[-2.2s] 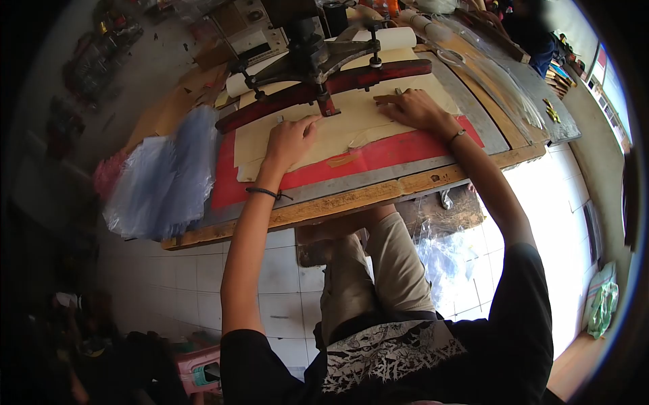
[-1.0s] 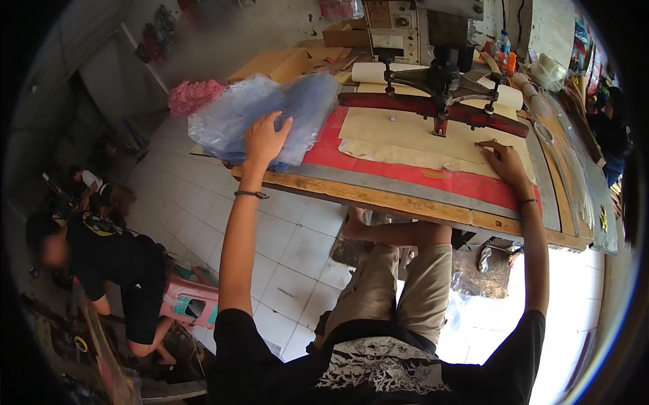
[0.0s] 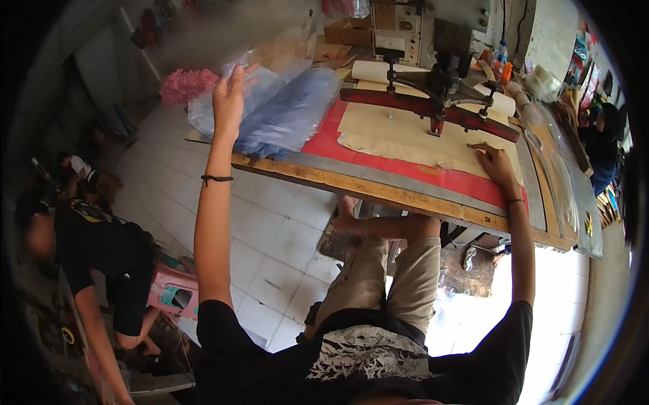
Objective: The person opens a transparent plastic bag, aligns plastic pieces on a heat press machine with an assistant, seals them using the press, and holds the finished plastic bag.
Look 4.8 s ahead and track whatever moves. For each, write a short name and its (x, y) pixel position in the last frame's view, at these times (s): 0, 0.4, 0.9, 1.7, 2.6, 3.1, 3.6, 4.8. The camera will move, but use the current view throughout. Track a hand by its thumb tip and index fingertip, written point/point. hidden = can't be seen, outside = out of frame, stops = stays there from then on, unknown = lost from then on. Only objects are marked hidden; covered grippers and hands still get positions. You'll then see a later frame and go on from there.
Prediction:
transparent plastic bag: (269, 71) (316, 15) (372, 93) (385, 168) (410, 198) (407, 207) (406, 206) (404, 212)
left hand: (240, 66)/(252, 63) (186, 43)/(201, 16) (255, 86)/(267, 72) (280, 173)/(323, 186) (384, 163)/(371, 163) stops
right hand: (479, 153)/(477, 148) (454, 156)/(456, 136) (476, 142)/(465, 135) (414, 113)/(408, 120) (414, 184)/(393, 156) (409, 182)/(395, 159) stops

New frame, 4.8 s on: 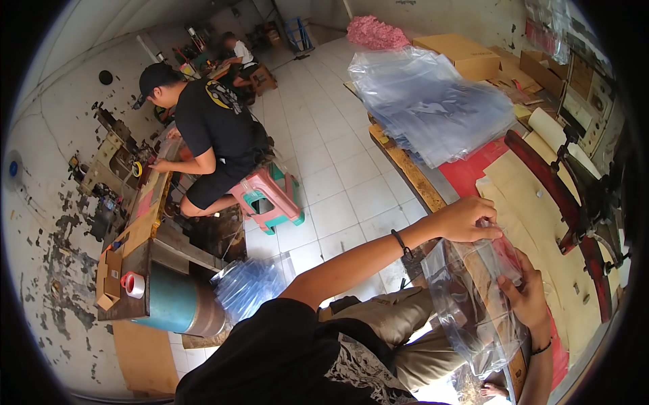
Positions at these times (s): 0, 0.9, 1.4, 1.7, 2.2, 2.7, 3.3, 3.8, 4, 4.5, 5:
transparent plastic bag: (474, 302) (473, 303) (475, 302) (475, 302) (475, 302) (475, 302) (475, 303) (476, 301) (474, 291) (468, 291) (494, 281)
left hand: (498, 238)/(489, 227) (498, 238)/(489, 228) (498, 238)/(486, 228) (498, 238)/(488, 228) (498, 238)/(488, 229) (498, 238)/(488, 228) (498, 238)/(489, 227) (498, 237)/(488, 227) (499, 223)/(487, 216) (498, 230)/(492, 224) (475, 170)/(465, 200)
right hand: (500, 281)/(511, 246) (501, 280)/(508, 249) (500, 280)/(509, 248) (500, 280)/(509, 249) (500, 279)/(509, 246) (500, 278)/(509, 247) (500, 278)/(509, 246) (500, 278)/(509, 248) (501, 278)/(511, 246) (510, 265)/(510, 277) (556, 261)/(523, 242)

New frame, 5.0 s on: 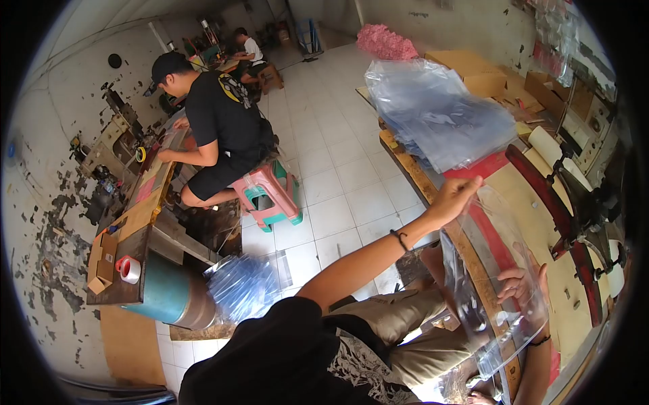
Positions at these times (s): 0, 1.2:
transparent plastic bag: (492, 278) (462, 212)
left hand: (479, 177)/(468, 203) (383, 206)/(391, 199)
right hand: (548, 262)/(518, 246) (504, 273)/(507, 257)

